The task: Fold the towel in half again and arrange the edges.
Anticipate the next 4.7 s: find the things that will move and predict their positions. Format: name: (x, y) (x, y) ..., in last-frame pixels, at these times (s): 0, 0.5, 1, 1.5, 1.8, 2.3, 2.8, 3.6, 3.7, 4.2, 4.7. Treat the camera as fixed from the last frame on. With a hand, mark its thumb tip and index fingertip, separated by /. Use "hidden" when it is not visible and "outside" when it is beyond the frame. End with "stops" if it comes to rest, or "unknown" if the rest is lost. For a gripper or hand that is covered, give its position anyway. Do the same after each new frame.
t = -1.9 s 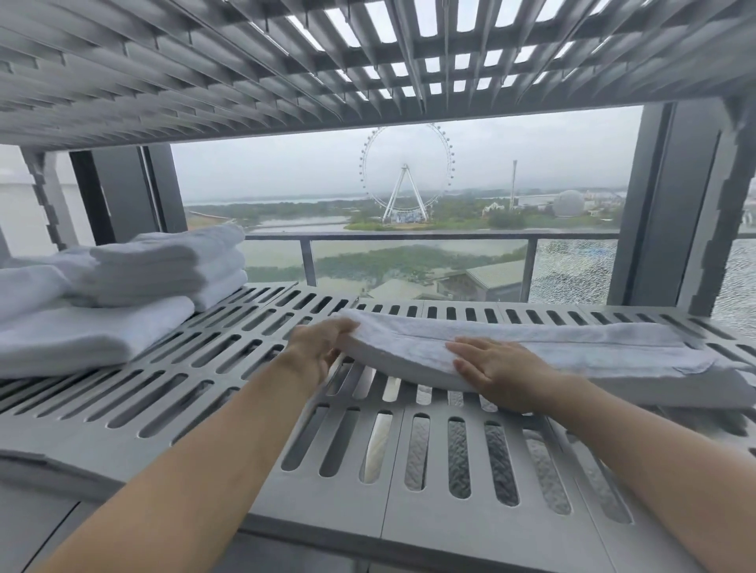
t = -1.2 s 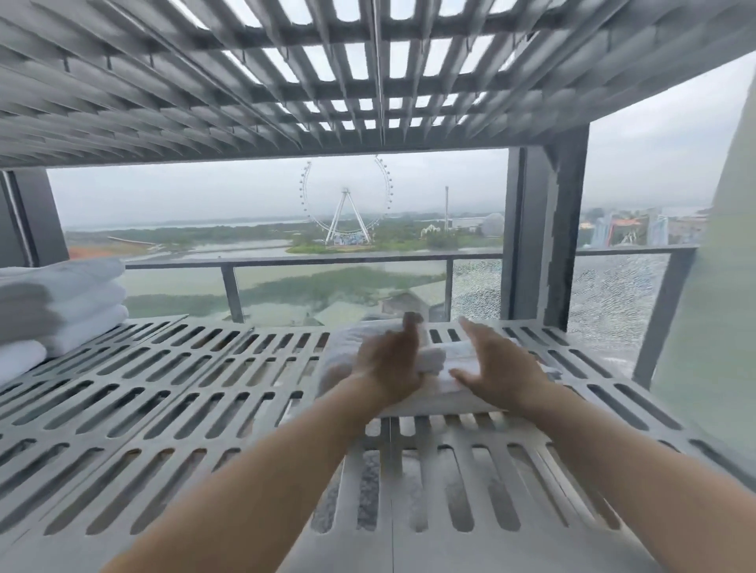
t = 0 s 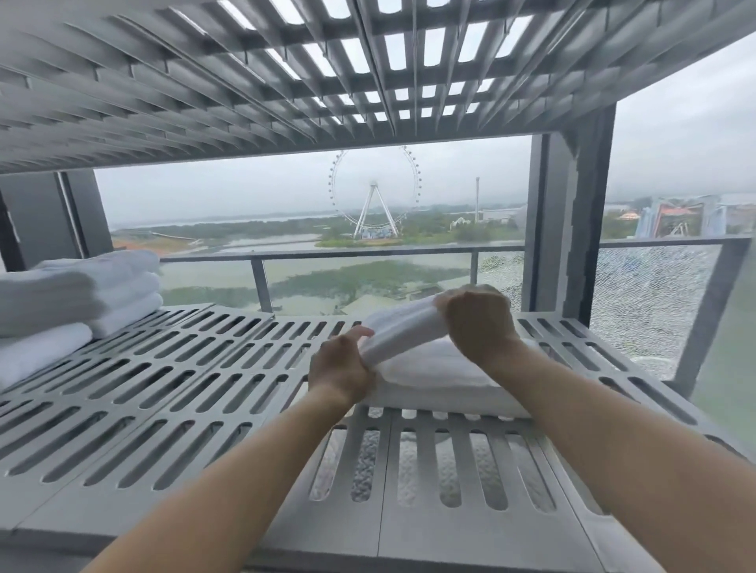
white towel: (435, 358) (433, 361) (418, 355) (421, 353) (425, 352) (434, 355) (436, 353) (419, 354) (417, 354) (411, 351) (416, 347)
left hand: (364, 363)/(370, 330) (392, 369)/(363, 337) (359, 357)/(342, 337) (357, 366)/(363, 324) (353, 365)/(377, 326) (374, 362)/(391, 333) (390, 388)/(390, 373) (353, 389)/(353, 368) (349, 390)/(359, 363) (335, 377)/(352, 360) (332, 346)/(327, 363)
right hand: (459, 310)/(446, 307) (439, 361)/(428, 332) (447, 369)/(432, 361) (443, 338)/(417, 328) (478, 333)/(452, 317) (478, 359)/(460, 329) (492, 353)/(476, 331) (485, 371)/(469, 350) (465, 379)/(456, 344) (468, 371)/(440, 332) (473, 367)/(439, 339)

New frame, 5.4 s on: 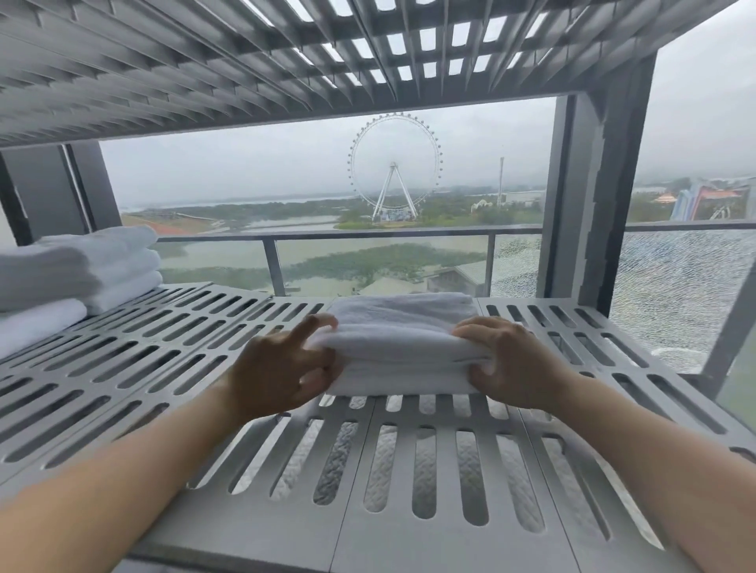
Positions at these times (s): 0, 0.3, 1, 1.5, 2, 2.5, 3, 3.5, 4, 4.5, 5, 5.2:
white towel: (399, 344) (407, 343) (405, 345) (399, 358) (382, 370) (453, 383) (441, 341) (447, 338) (445, 338) (438, 339) (431, 341) (431, 341)
left hand: (334, 367)/(323, 371) (330, 357)/(356, 292) (394, 301)/(394, 299) (388, 331)/(387, 315) (332, 331)/(338, 334) (356, 360)/(365, 336) (384, 371)/(387, 333) (375, 348)/(413, 322) (371, 358)/(390, 311) (358, 310)/(352, 351) (376, 323)/(363, 319) (381, 328)/(371, 334)
right hand: (473, 366)/(450, 338) (470, 350)/(458, 326) (432, 293)/(413, 287) (413, 316)/(406, 312) (384, 343)/(375, 333) (390, 376)/(434, 373) (500, 374)/(478, 322) (521, 358)/(483, 323) (518, 362)/(500, 317) (485, 326)/(464, 311) (379, 304)/(374, 294) (378, 307)/(379, 297)

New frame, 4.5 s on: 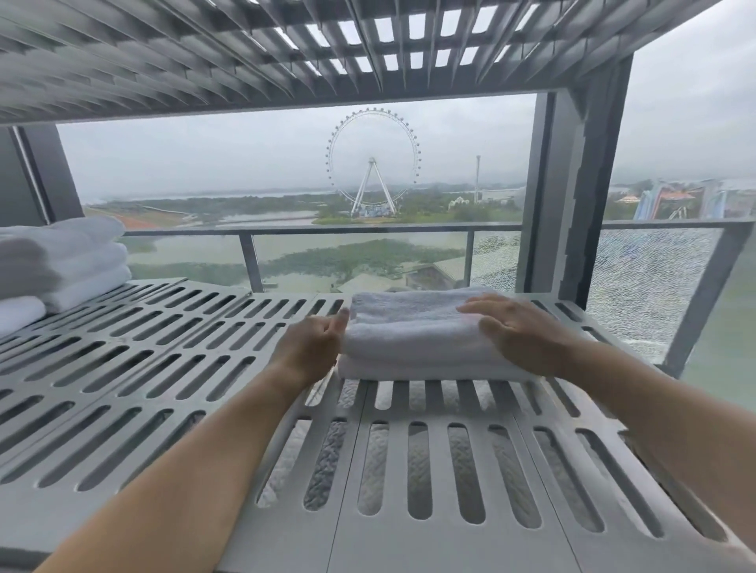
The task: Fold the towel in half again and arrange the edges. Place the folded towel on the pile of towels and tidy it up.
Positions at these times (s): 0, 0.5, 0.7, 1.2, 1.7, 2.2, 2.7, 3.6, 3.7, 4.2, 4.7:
white towel: (428, 334) (419, 336) (419, 337) (433, 336) (431, 338) (429, 337) (439, 339) (431, 324) (423, 326) (291, 346) outside
left hand: (346, 306)/(339, 348) (365, 319)/(350, 315) (369, 324)/(358, 331) (361, 321)/(354, 346) (372, 300)/(355, 315) (356, 299)/(342, 296) (418, 315)/(405, 295) (408, 352)/(421, 309) (394, 361)/(411, 313) (196, 376)/(217, 348) outside
right hand: (476, 321)/(453, 307) (366, 300)/(361, 290) (365, 303)/(366, 293) (366, 295)/(370, 295) (407, 296)/(401, 291) (430, 287)/(425, 293) (451, 302)/(435, 305) (465, 359)/(442, 318) (463, 352)/(440, 319) (355, 370)/(340, 331) outside

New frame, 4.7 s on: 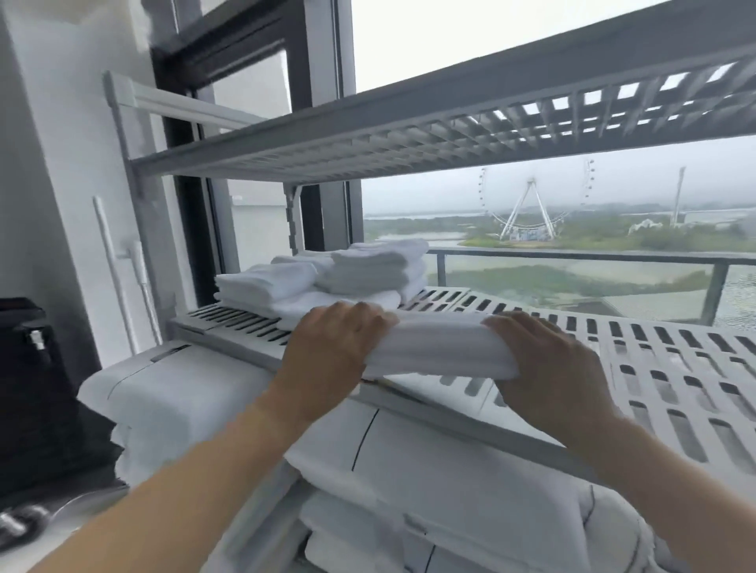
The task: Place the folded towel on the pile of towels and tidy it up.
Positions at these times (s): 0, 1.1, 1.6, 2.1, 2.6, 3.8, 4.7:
white towel: (439, 343) (343, 289) (334, 288) (337, 289) (350, 302) (325, 290) (330, 289)
left hand: (348, 350)/(384, 318) (297, 315)/(317, 292) (289, 306)/(313, 289) (331, 275)/(343, 273) (346, 286)/(354, 279) (301, 329)/(316, 286) (307, 312)/(323, 281)
right hand: (505, 378)/(489, 331) (375, 323)/(364, 292) (372, 314)/(356, 290) (339, 270)/(346, 271) (357, 281)/(357, 280) (347, 309)/(327, 288) (331, 325)/(326, 281)

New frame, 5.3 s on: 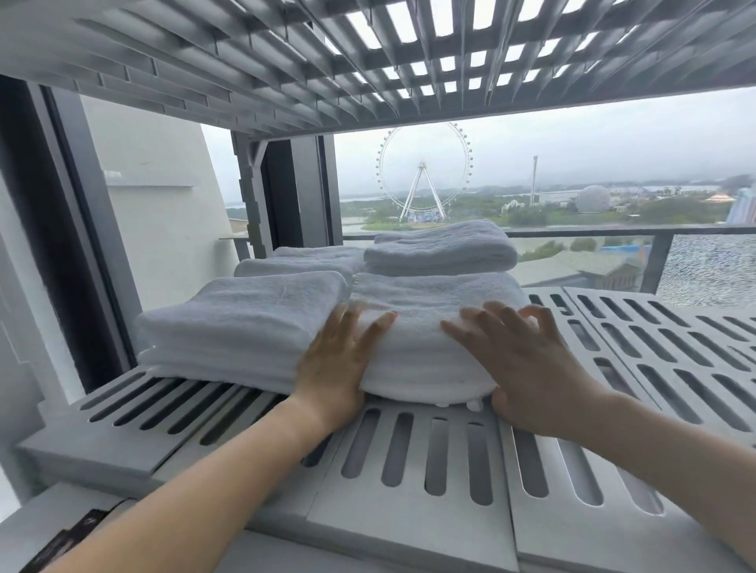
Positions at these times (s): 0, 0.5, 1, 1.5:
left hand: (361, 373)/(392, 307) (373, 387)/(401, 307) (405, 382)/(403, 307) (445, 335)/(433, 295)
right hand: (518, 401)/(455, 326) (475, 358)/(457, 302) (495, 343)/(482, 315) (447, 312)/(440, 294)

